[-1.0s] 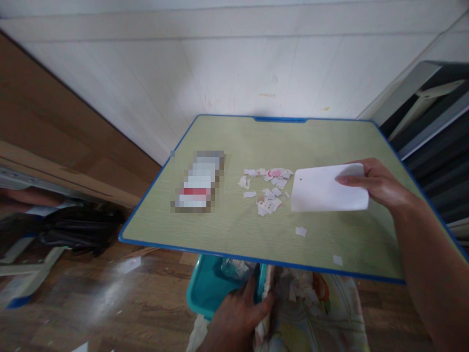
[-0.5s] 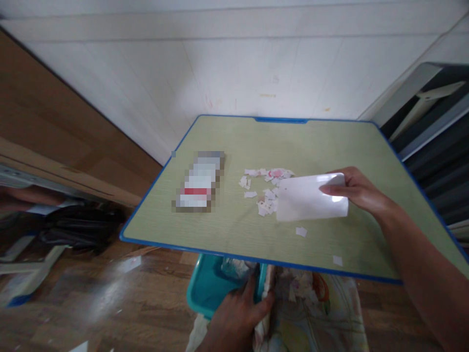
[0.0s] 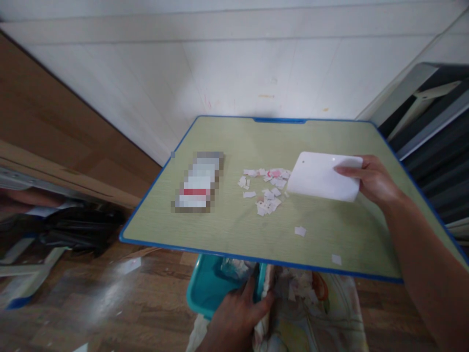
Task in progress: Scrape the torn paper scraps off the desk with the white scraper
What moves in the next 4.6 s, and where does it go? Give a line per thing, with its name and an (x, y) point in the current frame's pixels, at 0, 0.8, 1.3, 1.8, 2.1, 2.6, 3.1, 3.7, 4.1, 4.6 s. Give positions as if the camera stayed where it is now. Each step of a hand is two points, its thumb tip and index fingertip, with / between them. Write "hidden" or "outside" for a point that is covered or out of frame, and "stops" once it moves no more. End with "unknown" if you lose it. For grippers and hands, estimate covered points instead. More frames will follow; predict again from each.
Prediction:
white plastic scraper: (325, 176) (324, 187) (314, 225) (326, 231) (355, 218) (359, 219) (335, 215) (309, 210) (292, 207) (275, 229)
small white paper scrap: (300, 231) (300, 231) (306, 260) hidden hidden hidden hidden hidden hidden hidden
small white paper scrap: (336, 259) (336, 259) (336, 259) (336, 259) (336, 259) (341, 267) hidden hidden hidden hidden
right hand: (336, 172)/(335, 171) (337, 183)/(337, 184) (330, 214)/(327, 217) (345, 219)/(337, 214) (366, 205)/(362, 205) (369, 205)/(365, 204) unknown

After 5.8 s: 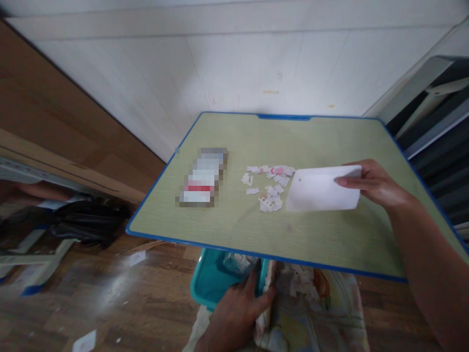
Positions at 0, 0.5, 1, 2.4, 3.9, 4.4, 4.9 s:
white plastic scraper: (325, 189) (302, 204) (290, 206) (321, 196) (333, 217) (299, 198) (271, 225)
right hand: (338, 182)/(336, 183) (318, 195)/(315, 195) (305, 201)/(304, 201) (328, 190)/(332, 194) (340, 197)/(342, 198) (312, 195)/(316, 199) (284, 220)/(295, 224)

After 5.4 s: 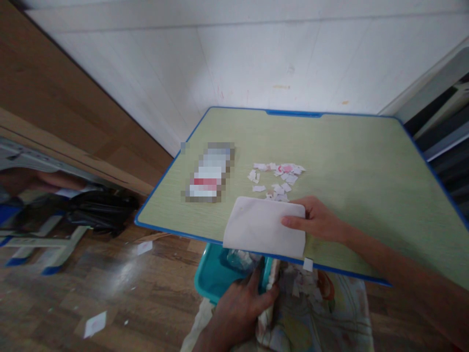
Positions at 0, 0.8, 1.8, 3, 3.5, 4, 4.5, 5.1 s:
white plastic scraper: (265, 227) (323, 172) (336, 179) (350, 200) (344, 195) (341, 197) (331, 183) (341, 193)
right hand: (286, 222)/(293, 228) (338, 170)/(342, 169) (346, 169)/(350, 169) (355, 185)/(358, 184) (349, 182)/(351, 181) (345, 183)/(348, 182) (342, 174)/(346, 173) (347, 179)/(349, 178)

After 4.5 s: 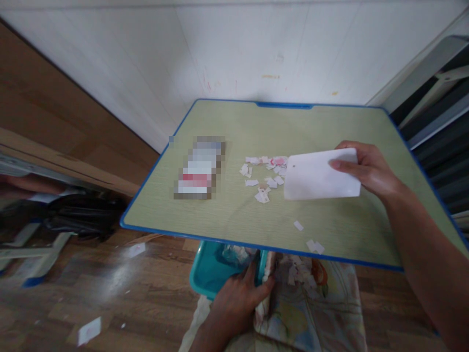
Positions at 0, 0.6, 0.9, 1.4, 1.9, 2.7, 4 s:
white plastic scraper: (322, 174) (332, 183) (330, 184) (324, 187) (305, 189) (321, 186) (281, 206)
right hand: (333, 164)/(336, 164) (338, 170)/(339, 169) (335, 170)/(338, 169) (327, 174)/(329, 173) (311, 177)/(312, 177) (324, 173)/(326, 172) (288, 193)/(289, 192)

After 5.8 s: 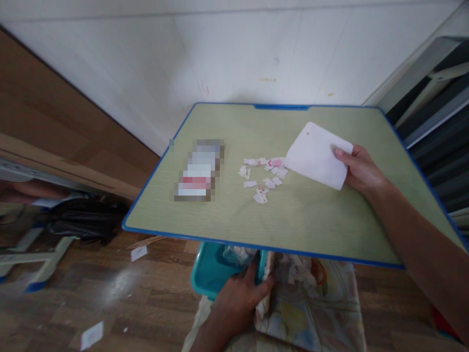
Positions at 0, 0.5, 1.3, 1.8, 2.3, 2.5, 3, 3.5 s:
white plastic scraper: (319, 155) (321, 167) (325, 171) (317, 184) (318, 185) (315, 194) (318, 176) (317, 181)
right hand: (334, 150)/(330, 150) (335, 159)/(344, 153) (334, 171)/(335, 169) (331, 179)/(332, 175) (329, 184)/(328, 178) (327, 188)/(325, 183) (327, 180)/(328, 175) (326, 183)/(327, 177)

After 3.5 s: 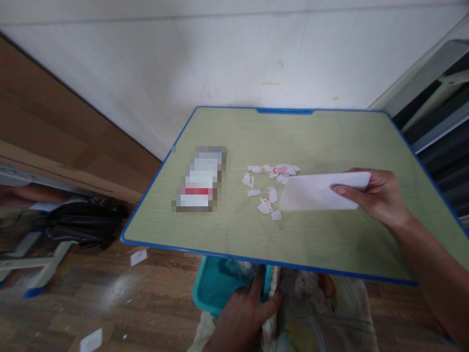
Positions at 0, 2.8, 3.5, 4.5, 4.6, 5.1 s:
white plastic scraper: (325, 191) (363, 230) (362, 241) (310, 229) (299, 232) (261, 266)
right hand: (335, 193)/(336, 187) (373, 225)/(371, 216) (376, 234)/(373, 225) (322, 236)/(319, 236) (314, 236)/(313, 240) (279, 266)/(285, 272)

